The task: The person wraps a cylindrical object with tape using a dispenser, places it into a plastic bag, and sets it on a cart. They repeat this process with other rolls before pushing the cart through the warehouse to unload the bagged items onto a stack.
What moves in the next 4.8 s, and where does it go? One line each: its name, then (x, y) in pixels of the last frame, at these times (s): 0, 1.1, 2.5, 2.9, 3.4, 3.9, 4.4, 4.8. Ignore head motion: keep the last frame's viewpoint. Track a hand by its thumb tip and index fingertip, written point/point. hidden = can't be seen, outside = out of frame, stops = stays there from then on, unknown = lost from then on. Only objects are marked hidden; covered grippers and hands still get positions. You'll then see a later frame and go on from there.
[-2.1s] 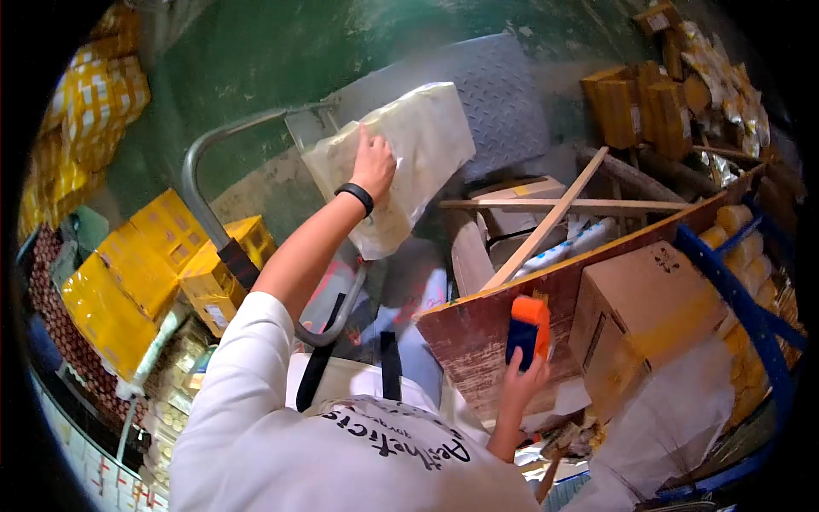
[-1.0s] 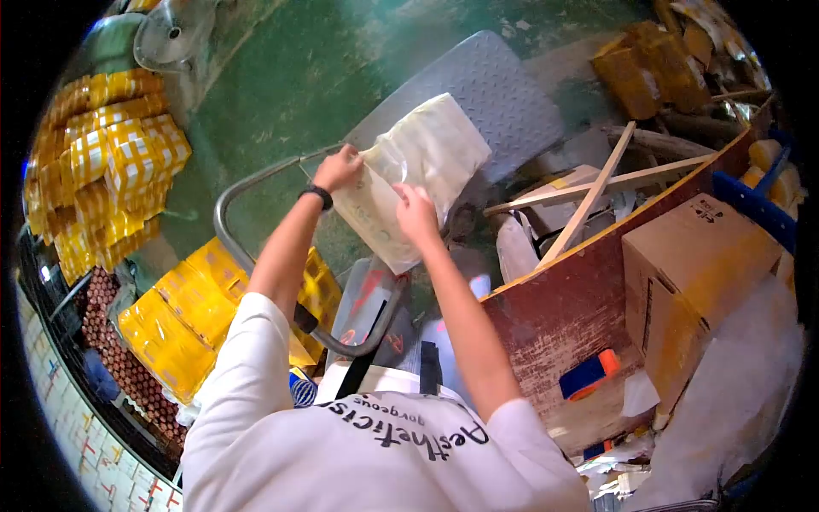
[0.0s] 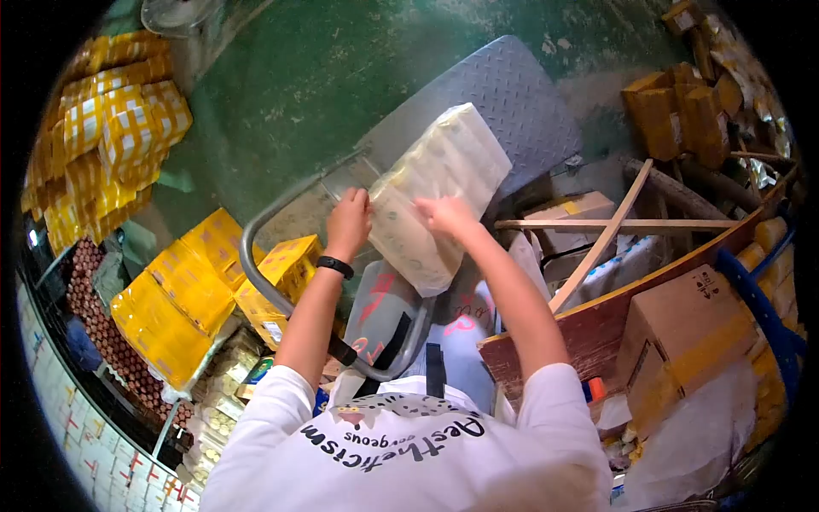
left hand: (365, 210)/(364, 204) (431, 214)/(427, 210) (454, 248)/(452, 247) (450, 256)/(447, 255) (461, 252)/(457, 252) (446, 278)/(439, 280) (436, 239)/(435, 228) (424, 258)/(410, 253)
right hand: (431, 217)/(422, 209) (448, 221)/(439, 207) (459, 241)/(466, 235) (459, 214)/(463, 214) (462, 237)/(468, 239) (474, 211)/(474, 211) (418, 178)/(422, 172) (416, 162)/(418, 167)

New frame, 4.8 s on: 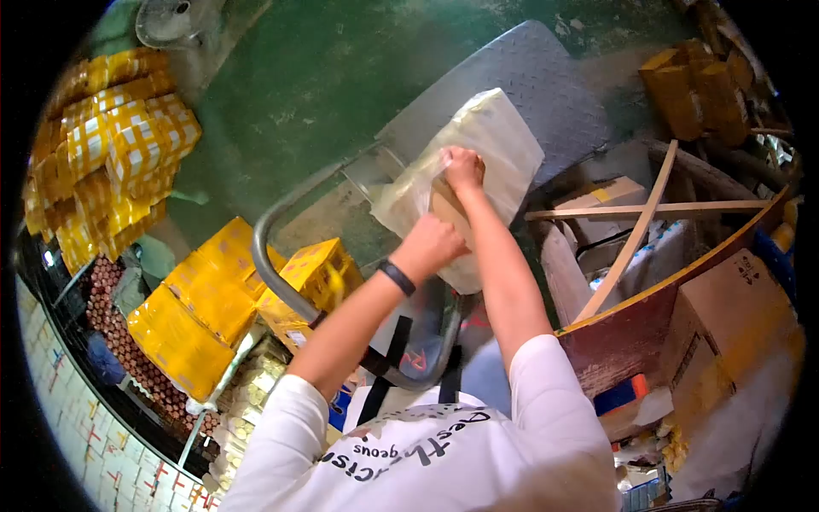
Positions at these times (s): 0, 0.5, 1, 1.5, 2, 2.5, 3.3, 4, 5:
cream roll with green lettering: hidden (452, 212) (433, 219) (474, 221) (556, 240) (597, 440) stops
cream roll with green lettering: hidden hidden hidden hidden hidden hidden hidden (439, 219) (468, 202)
left hand: (463, 256)/(447, 252) (427, 273)/(430, 264) (363, 222)/(369, 217) (381, 228)/(392, 222) (395, 237)/(397, 235) (398, 215)/(396, 206) (416, 186)/(412, 169) (428, 193)/(418, 167) (443, 156)/(439, 178)
right hand: (444, 151)/(446, 156) (456, 175)/(468, 159) (408, 220)/(408, 179) (458, 201)/(486, 170) (606, 258)/(647, 245) (634, 455)/(646, 450) (565, 379)/(567, 375) (439, 215)/(456, 191) (459, 231)/(486, 188)

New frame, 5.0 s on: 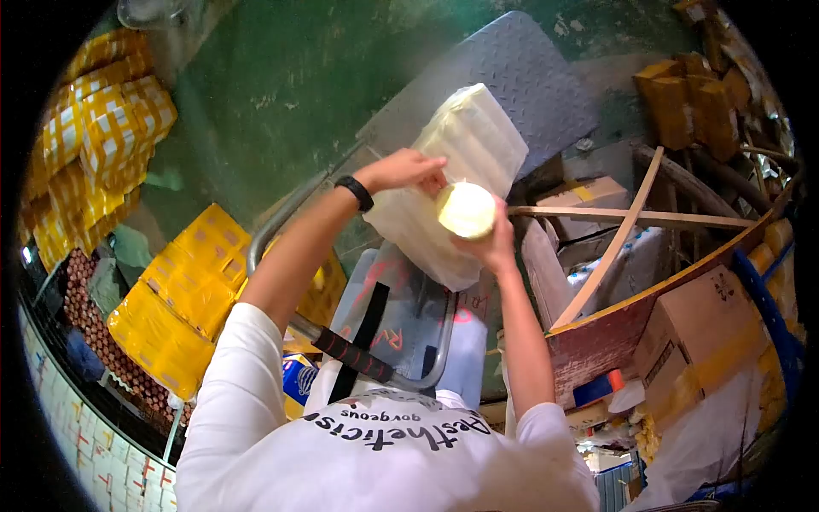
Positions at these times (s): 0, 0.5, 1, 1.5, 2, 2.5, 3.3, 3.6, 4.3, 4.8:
translucent plastic bag of rolls: (450, 179) (465, 186) (452, 185) (450, 189) (465, 197) (456, 186) (449, 187) (442, 182) (440, 171) (462, 180)
cream roll with green lettering: (466, 212) (578, 409) (562, 420) (580, 433) stops
cream roll with green lettering: hidden (440, 218) (428, 218) (423, 217) (443, 231) (518, 287) (595, 392) stops
cream roll with green lettering: hidden hidden hidden hidden hidden (433, 231) (426, 229) (412, 224) (407, 202) (427, 232)
left hand: (444, 164)/(436, 184) (404, 211)/(408, 195) (384, 219)/(394, 183) (398, 226)/(399, 192) (449, 249)/(441, 205) (413, 228)/(407, 225) (409, 217)/(404, 210) (392, 209)/(386, 203) (389, 195)/(396, 191) (424, 245)/(415, 210)
right hand: (454, 238)/(482, 197) (611, 426)/(614, 406) (575, 418)/(588, 415) (598, 385)/(606, 379) (433, 271)/(458, 220) (518, 321)/(532, 287) (518, 370)/(533, 352) (495, 365)/(505, 347) (486, 341)/(494, 327) (485, 264)/(482, 255)

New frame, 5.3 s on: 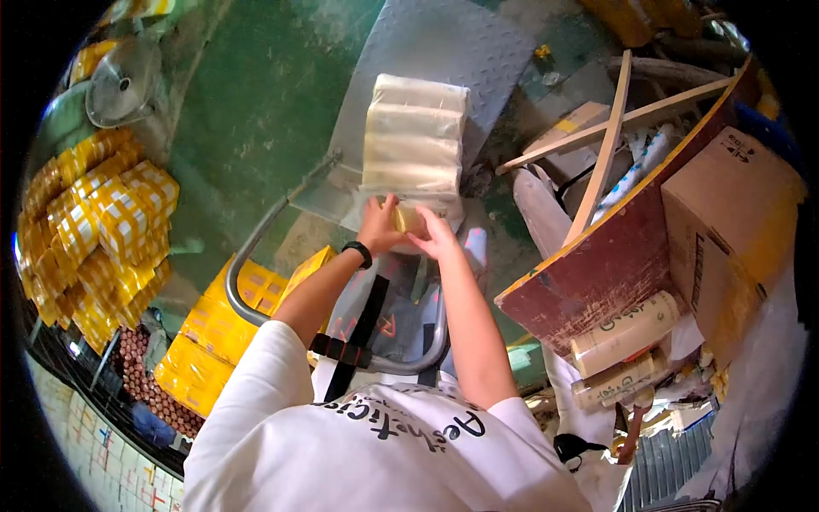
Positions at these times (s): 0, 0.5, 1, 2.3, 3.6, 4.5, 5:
translucent plastic bag of rolls: (412, 154) (415, 150) (411, 147) (362, 172) (347, 156) (339, 218) (364, 301)
cream roll with green lettering: (407, 219) (403, 233) (407, 232) (378, 220) (399, 208) (401, 252) (543, 438)
left hand: (408, 236)/(397, 201) (395, 257)/(393, 212) (394, 242)/(392, 228) (361, 306)/(352, 304) (361, 263)/(345, 265) (350, 286)/(348, 281) (329, 310)/(329, 293)
right hand: (417, 204)/(416, 211) (403, 207)/(444, 216) (398, 209)/(418, 201) (397, 206)/(396, 199) (397, 223)/(415, 194) (388, 265)/(401, 236) (529, 468)/(557, 423)

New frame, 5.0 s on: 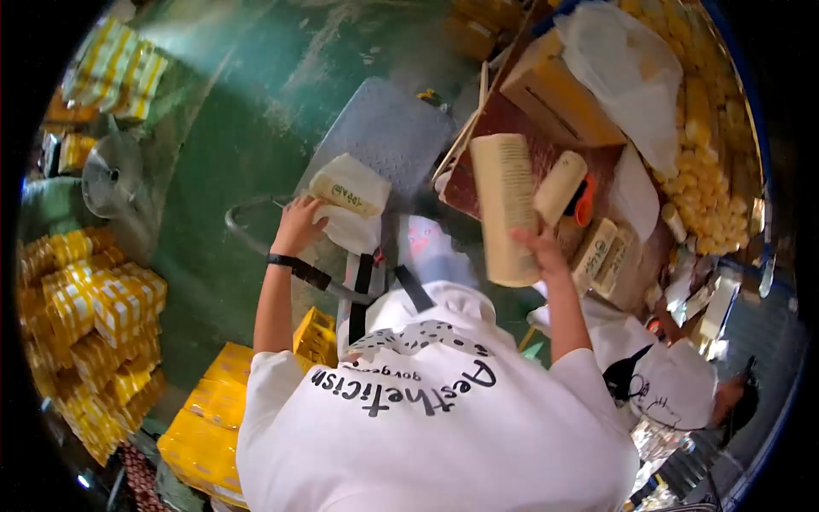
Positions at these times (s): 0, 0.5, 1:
translucent plastic bag of rolls: (348, 201) (377, 213) (377, 213)
cream roll with green lettering: (505, 209) (660, 265) (640, 278)
left hand: (325, 218)/(324, 204) (352, 268)/(343, 261) (387, 291)/(374, 286)
right hand: (513, 229)/(514, 208) (654, 270)/(653, 265) (661, 238)/(661, 235)

